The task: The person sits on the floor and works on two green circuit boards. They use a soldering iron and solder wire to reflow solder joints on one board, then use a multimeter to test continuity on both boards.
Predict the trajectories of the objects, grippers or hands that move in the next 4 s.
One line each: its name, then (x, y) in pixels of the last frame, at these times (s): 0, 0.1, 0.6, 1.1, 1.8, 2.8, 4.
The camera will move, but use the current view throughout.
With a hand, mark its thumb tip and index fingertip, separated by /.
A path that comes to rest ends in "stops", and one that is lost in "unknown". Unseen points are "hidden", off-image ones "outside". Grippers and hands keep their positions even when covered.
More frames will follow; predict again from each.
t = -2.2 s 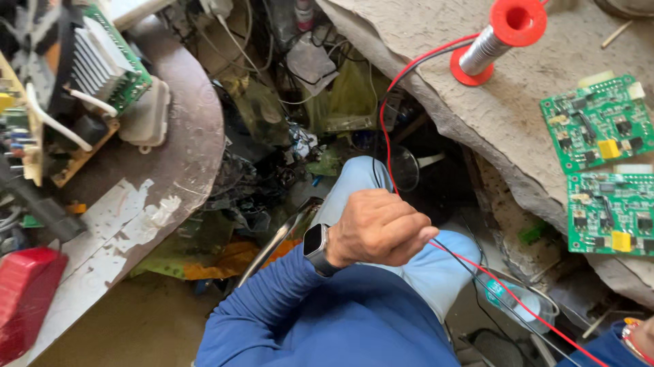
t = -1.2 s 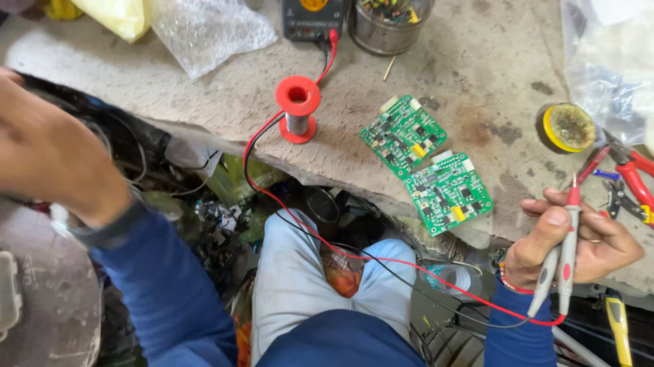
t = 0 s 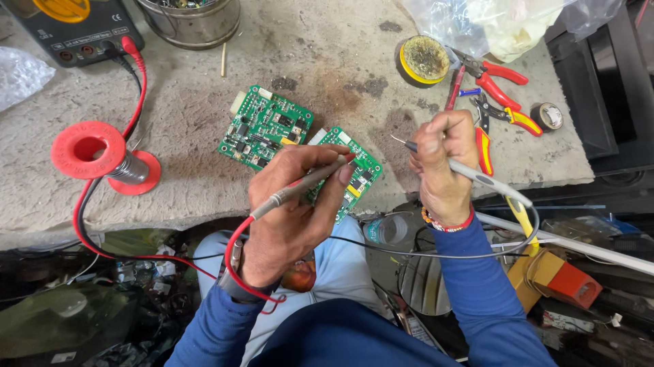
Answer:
grey multimeter probe with red lead: (302, 185) (294, 174) (310, 176) (322, 202) (339, 213) (347, 205) (337, 205)
grey multimeter probe with black lead: (468, 172) (445, 176) (433, 171) (436, 174) (436, 177) (438, 172) (435, 179)
left hand: (347, 166)/(332, 155) (343, 161)/(328, 152) (344, 160)/(330, 149) (352, 176)/(340, 166) (351, 179)/(347, 172) (358, 182)/(347, 169) (351, 180)/(347, 168)
right hand: (428, 142)/(432, 136) (398, 156)/(417, 143) (394, 163)/(399, 151) (393, 162)/(393, 153) (391, 164)/(391, 155) (391, 160)/(393, 155) (389, 166)/(390, 156)

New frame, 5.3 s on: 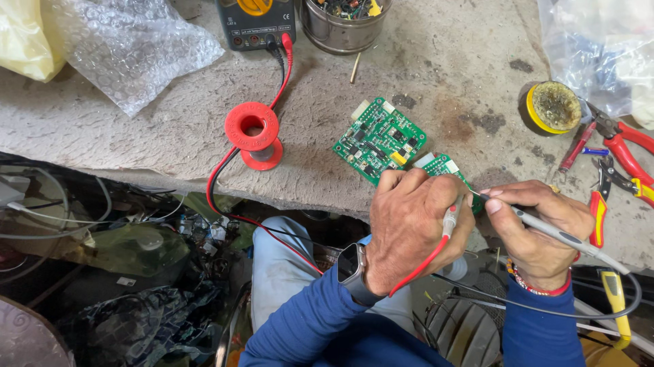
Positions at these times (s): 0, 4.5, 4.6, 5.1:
grey multimeter probe with red lead: (451, 217) (542, 214) (539, 217) (431, 341)
grey multimeter probe with black lead: (547, 227) (562, 232) (560, 236) (495, 339)
left hand: (468, 205)/(459, 197) outside (195, 51)/(140, 62) (459, 310)/(474, 289)
right hand: (492, 201)/(500, 199) (538, 188)/(590, 186) (535, 193)/(590, 193) (453, 306)/(505, 302)

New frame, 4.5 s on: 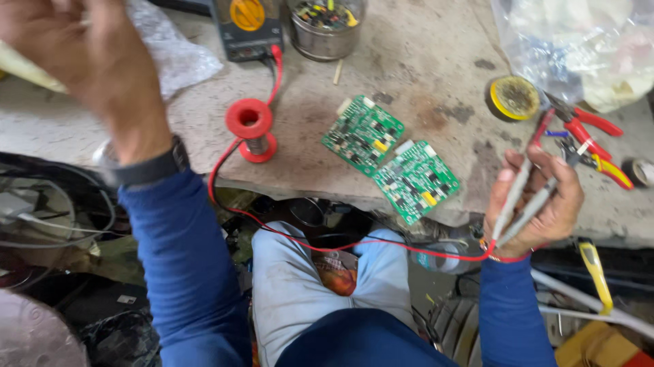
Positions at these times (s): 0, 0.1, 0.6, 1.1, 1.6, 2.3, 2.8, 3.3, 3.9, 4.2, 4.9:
grey multimeter probe with red lead: (514, 192) (511, 194) (415, 297) (406, 188) (409, 188) (413, 190) (417, 189) (417, 192) (417, 187) (435, 184) (442, 182)
grey multimeter probe with black lead: (532, 206) (530, 209) (473, 293) (528, 207) (510, 215) (511, 219) (512, 220) (511, 218) (508, 218) (511, 212) (512, 208)
left hand: outside (200, 53)/(157, 61) (440, 272)/(447, 245) (439, 185)/(433, 173) (430, 183)/(430, 171) (430, 187)/(435, 181) (433, 186)/(434, 179) (429, 188)/(437, 180) (432, 189)/(439, 179) (428, 185)/(437, 164) (431, 185)/(439, 158)
right hand: (507, 169)/(551, 162) (505, 173)/(550, 167) (436, 271)/(477, 257) (495, 185)/(502, 168) (466, 192)/(479, 182) (464, 193)/(474, 186) (463, 191)/(474, 185) (464, 191)/(475, 186) (464, 193)/(476, 189) (467, 185)/(476, 180) (464, 187)/(473, 181)

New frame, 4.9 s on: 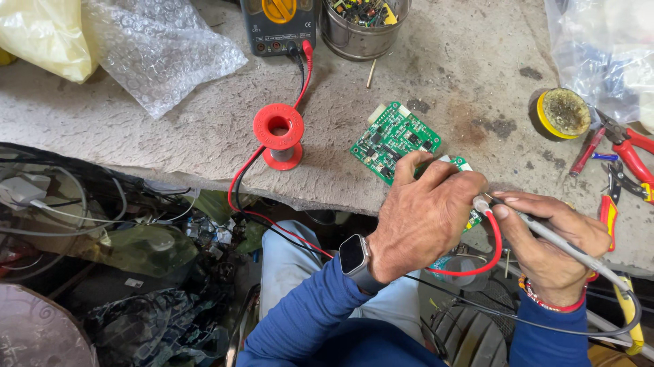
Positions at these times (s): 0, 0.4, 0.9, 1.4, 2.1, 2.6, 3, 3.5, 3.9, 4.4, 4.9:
grey multimeter probe with red lead: (480, 204) (482, 206) (484, 204) (484, 202) (483, 203) (483, 202) (449, 207) (443, 206) (447, 207) stops
grey multimeter probe with black lead: (553, 236) (560, 239) (564, 234) (567, 232) (567, 233) (566, 232) (552, 246) (556, 246) stops
left hand: (467, 205)/(481, 179) (468, 205)/(482, 181) (468, 202)/(484, 181) (464, 203)/(485, 181) (465, 205)/(484, 181) (465, 204)/(484, 180) (469, 208)/(472, 202) (461, 204)/(476, 202) (464, 205)/(478, 203) (453, 210)/(478, 206) (451, 213)/(476, 202)

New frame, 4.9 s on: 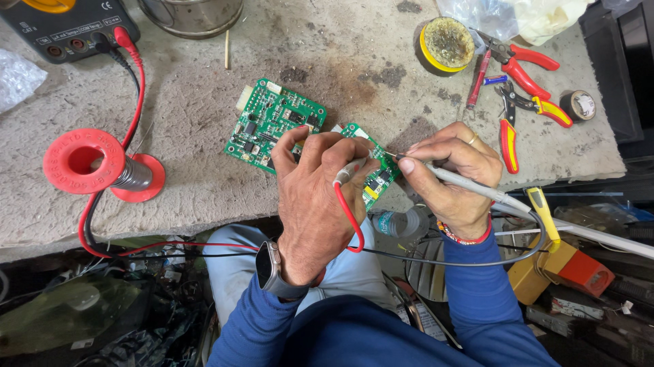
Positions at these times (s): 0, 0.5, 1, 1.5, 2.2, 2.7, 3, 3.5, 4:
grey multimeter probe with red lead: (349, 171) (373, 166) (371, 160) (353, 175) (358, 174) (380, 160) (381, 155) (378, 164) (341, 181)
grey multimeter probe with black lead: (462, 180) (468, 174) (468, 167) (467, 178) (469, 174) (466, 164) (459, 157) (464, 161) (462, 174)
left hand: (355, 180)/(375, 162) (366, 165)/(371, 148) (361, 162)/(369, 136) (367, 174)/(375, 163) (380, 168)/(371, 150) (367, 163)/(373, 134) (370, 163)/(374, 137) (368, 169)/(375, 149) (361, 173)/(375, 163)

